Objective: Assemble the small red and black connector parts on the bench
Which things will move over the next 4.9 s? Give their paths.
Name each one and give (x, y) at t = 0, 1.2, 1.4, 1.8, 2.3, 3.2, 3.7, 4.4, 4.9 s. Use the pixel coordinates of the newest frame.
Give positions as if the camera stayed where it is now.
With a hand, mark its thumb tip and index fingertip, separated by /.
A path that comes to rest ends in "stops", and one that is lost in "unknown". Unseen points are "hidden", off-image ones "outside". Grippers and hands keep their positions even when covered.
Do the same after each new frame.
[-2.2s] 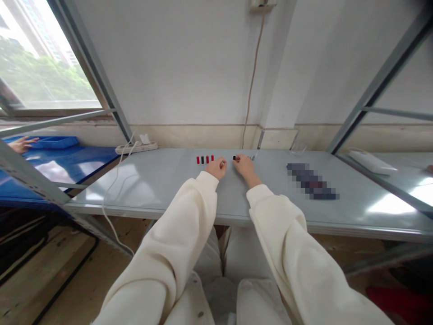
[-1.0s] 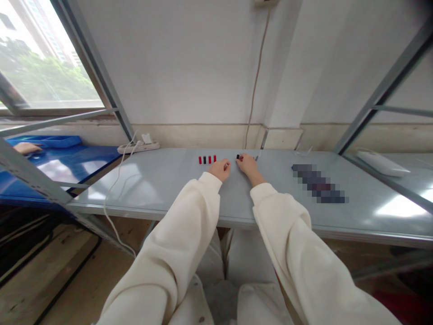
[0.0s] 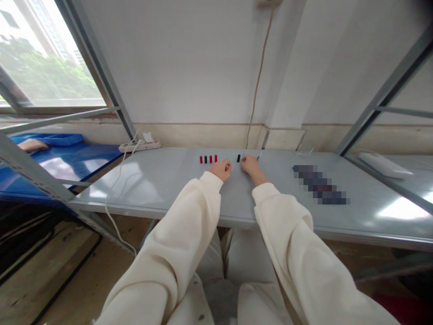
small red connector: (216, 158) (222, 159) (223, 160) (229, 159) (228, 157) (224, 152) (227, 159) (226, 164) (241, 162)
left hand: (229, 167)/(230, 168) (217, 162)/(217, 156) (220, 160)/(221, 158) (227, 158)/(226, 157) (225, 154)/(223, 158) (220, 150)/(219, 157) (227, 153)/(224, 157) (225, 156)/(225, 160) (226, 166)/(228, 163)
right hand: (242, 162)/(241, 162) (235, 166)/(237, 164) (234, 162)/(237, 164) (235, 155)/(233, 165) (234, 153)/(236, 163) (236, 150)/(235, 157) (228, 159)/(229, 160) (225, 168)/(228, 169) (239, 165)/(240, 166)

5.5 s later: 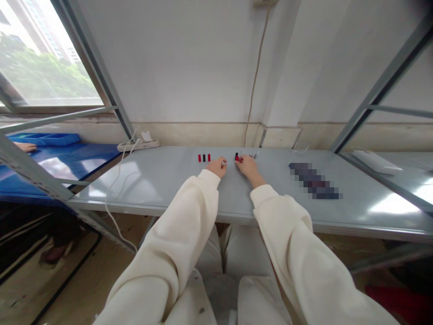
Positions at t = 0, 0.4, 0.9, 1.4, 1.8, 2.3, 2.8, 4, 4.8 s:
small red connector: (209, 157) (209, 157) (209, 157) (209, 157) (209, 157) (217, 157) (226, 157) (219, 150) (232, 164)
left hand: (225, 166)/(227, 164) (225, 166)/(227, 165) (225, 166)/(227, 165) (226, 167)/(228, 167) (225, 167)/(226, 166) (214, 162)/(209, 151) (221, 157)/(223, 155) (226, 150)/(223, 153) (236, 167)/(235, 166)
right hand: (237, 162)/(238, 162) (236, 162)/(238, 162) (240, 163)/(242, 163) (239, 163)/(243, 164) (240, 165)/(246, 163) (225, 167)/(226, 171) (230, 157)/(230, 165) (225, 156)/(226, 158) (245, 166)/(246, 166)

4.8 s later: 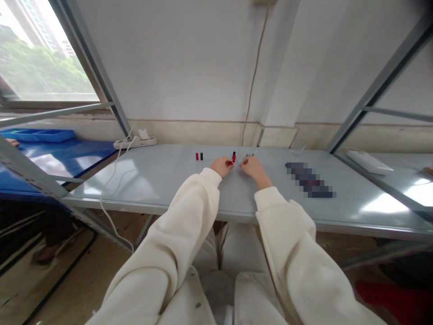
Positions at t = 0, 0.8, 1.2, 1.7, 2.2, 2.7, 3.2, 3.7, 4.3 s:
small black connector: (202, 156) (202, 156) (202, 156) (202, 156) (202, 156) (212, 157) (222, 157) stops
left hand: (233, 166)/(232, 165) (235, 166)/(233, 165) (235, 166)/(233, 165) (235, 166)/(233, 165) (226, 165)/(223, 158) (206, 160)/(201, 149) (219, 157)/(221, 156) (223, 156)/(224, 155) (221, 150)/(219, 156)
right hand: (242, 166)/(243, 165) (240, 165)/(241, 165) (240, 166)/(241, 165) (240, 166)/(241, 165) (240, 168)/(242, 166) (227, 169)/(230, 172) (227, 161)/(228, 165) (229, 157)/(230, 163) (226, 161)/(226, 160)

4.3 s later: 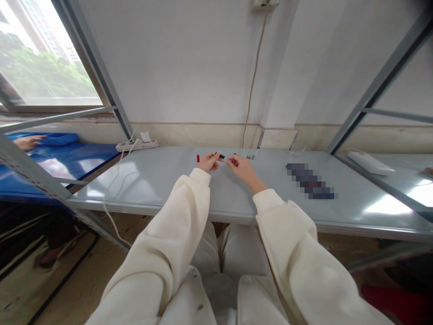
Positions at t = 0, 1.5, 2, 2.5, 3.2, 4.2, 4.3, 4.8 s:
small black connector: (222, 156) (232, 164) (233, 167) stops
left hand: (221, 152)/(220, 157) (234, 168)/(232, 167) (236, 171)/(234, 171) (237, 173)/(234, 171) (204, 157)/(196, 151) (203, 157)/(203, 158) (204, 157)/(204, 158) (207, 157)/(207, 158)
right hand: (227, 162)/(227, 161) (242, 171)/(242, 171) (240, 171)/(242, 171) (240, 171)/(242, 170) stops

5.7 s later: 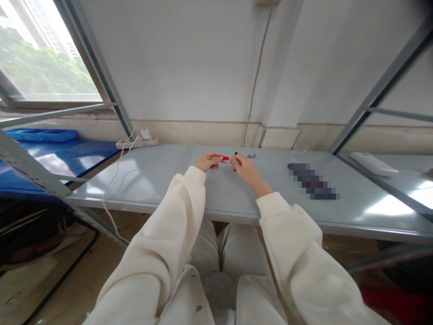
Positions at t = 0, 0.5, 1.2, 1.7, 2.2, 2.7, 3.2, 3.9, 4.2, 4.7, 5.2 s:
small red connector: (225, 158) (222, 157) (223, 158) (235, 168) (235, 169) (234, 169) (233, 159) (236, 158) (236, 154) (229, 156) (206, 154)
left hand: (223, 158)/(224, 157) (221, 153)/(222, 156) (226, 156)/(223, 158) (239, 172)/(236, 171) (236, 173)/(234, 167) (234, 167)/(234, 168) (230, 157)/(229, 158) (232, 160)/(235, 153) (234, 160)/(237, 159) (235, 160)/(232, 162) (208, 157)/(207, 158)
right hand: (231, 157)/(232, 166) (229, 161)/(229, 157) (239, 164)/(239, 164) (243, 174)/(243, 174) (242, 175)/(244, 174) (241, 173)/(242, 173) (235, 173)/(236, 173) (236, 165)/(237, 165) (237, 161)/(239, 163) (235, 163)/(235, 162) (238, 160)/(237, 159)

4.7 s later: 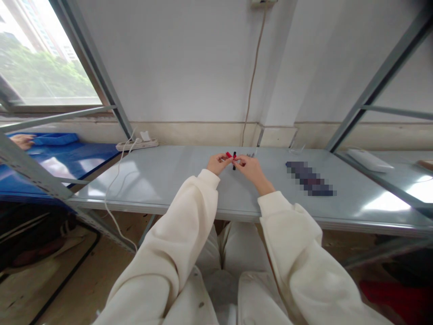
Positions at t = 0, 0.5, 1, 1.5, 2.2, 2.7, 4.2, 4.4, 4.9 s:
small black connector: (234, 167) (234, 167) (234, 167) (234, 167) (234, 167) (232, 165) (227, 160) (226, 158) (230, 165)
small red connector: (229, 155) (206, 154) (193, 158) stops
left hand: (234, 159)/(231, 161) (208, 157)/(207, 158) (194, 164)/(193, 164) (196, 159)/(189, 152) (232, 172)/(236, 162) (230, 166)/(230, 164) (226, 160)/(225, 158) (225, 158)/(223, 156) (228, 163)/(228, 162)
right hand: (234, 162)/(234, 162) (238, 159)/(236, 158) (251, 163)/(251, 160) (244, 171)/(246, 170) (240, 171)/(243, 169) (240, 170)/(241, 169) (232, 169)/(232, 166) stops

